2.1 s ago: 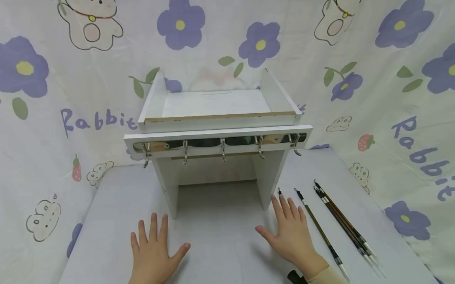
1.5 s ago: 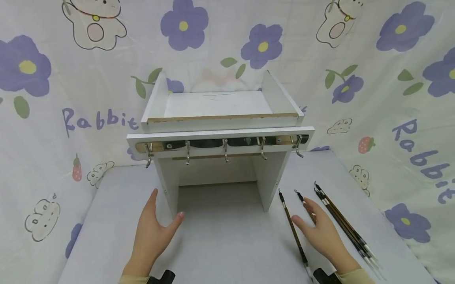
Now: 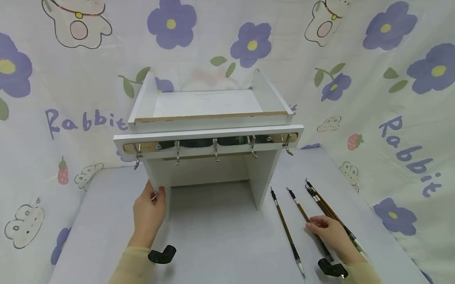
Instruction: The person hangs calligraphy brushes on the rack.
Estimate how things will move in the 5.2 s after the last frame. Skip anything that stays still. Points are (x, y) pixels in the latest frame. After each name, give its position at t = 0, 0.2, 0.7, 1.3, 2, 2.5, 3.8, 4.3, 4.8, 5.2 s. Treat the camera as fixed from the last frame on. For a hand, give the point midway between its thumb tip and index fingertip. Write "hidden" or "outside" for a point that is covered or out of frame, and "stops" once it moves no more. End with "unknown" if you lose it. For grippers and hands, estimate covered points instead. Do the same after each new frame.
brown calligraphy brush with black ends: (311, 226) (311, 226) (307, 228) (306, 227) (318, 218) (324, 203) (301, 206) (298, 205) (295, 204) (293, 201)
left hand: (171, 178) (171, 179) (172, 181) (172, 189) stops
right hand: (305, 214) (304, 215) (302, 220) (303, 222) (312, 209) (316, 198) (292, 203) (290, 202) (289, 201) (287, 200)

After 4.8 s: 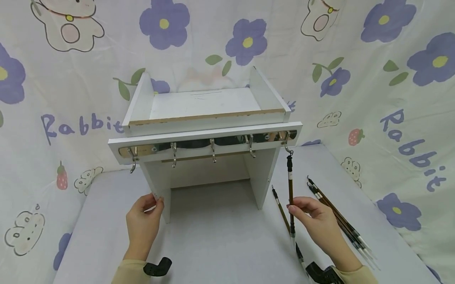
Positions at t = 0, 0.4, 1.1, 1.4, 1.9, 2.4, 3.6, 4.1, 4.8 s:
brown calligraphy brush with black ends: (291, 204) (290, 201) (280, 198) (283, 200) (295, 203) (307, 194) (308, 193) (295, 194) (281, 193)
right hand: (289, 200) (287, 199) (278, 194) (280, 197) (292, 202) (304, 194) (303, 191) (292, 194) (278, 194)

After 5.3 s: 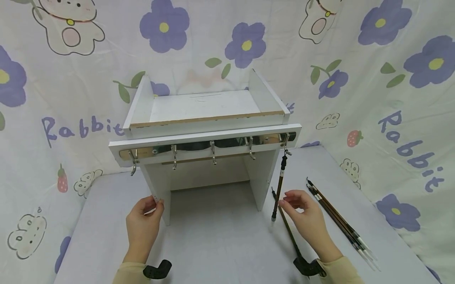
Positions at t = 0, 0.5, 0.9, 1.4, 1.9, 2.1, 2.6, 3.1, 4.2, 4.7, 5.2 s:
olive-brown calligraphy brush with black ends: (289, 232) (289, 232) (289, 232) (289, 232) (292, 233) (292, 231) (295, 229) (315, 209) (275, 204) (264, 206) (263, 205)
right hand: (282, 194) (286, 204) (286, 214) (286, 218) (287, 219) (287, 219) (290, 217) (309, 200) (274, 205) (265, 208) (265, 207)

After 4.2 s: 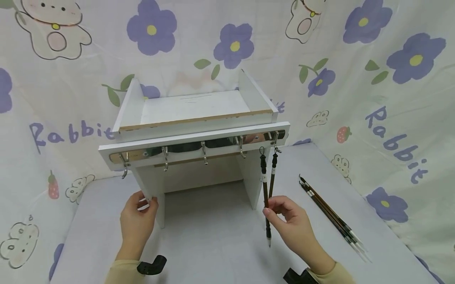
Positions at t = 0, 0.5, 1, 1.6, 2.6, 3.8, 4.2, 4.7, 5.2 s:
olive-brown calligraphy brush with black ends: (266, 201) (256, 203) (255, 203) (255, 201) (249, 197) (239, 189) stops
right hand: (266, 203) (258, 206) (258, 205) (258, 204) (251, 199) (273, 198) (296, 196) (314, 199) (324, 202)

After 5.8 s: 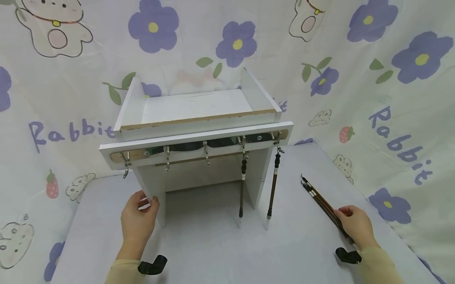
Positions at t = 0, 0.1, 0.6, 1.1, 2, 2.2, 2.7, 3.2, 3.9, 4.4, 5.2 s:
reddish-brown calligraphy brush: (331, 211) (332, 211) (329, 208) (332, 207) (338, 179) (334, 172) (310, 178) (262, 192) (227, 205) stops
right hand: (330, 204) (330, 204) (329, 208) (332, 207) (329, 182) (323, 180) (299, 188) (263, 203) (241, 214) stops

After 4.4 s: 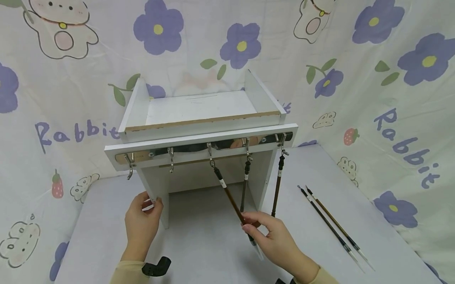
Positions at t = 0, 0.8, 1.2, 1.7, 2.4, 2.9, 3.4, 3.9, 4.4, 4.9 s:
reddish-brown calligraphy brush: (235, 207) (233, 206) (233, 205) (232, 204) (223, 207) (223, 204) (210, 195) stops
right hand: (245, 216) (245, 215) (245, 214) (244, 213) (230, 215) (229, 211) (242, 214) (281, 210) (313, 202) (329, 205)

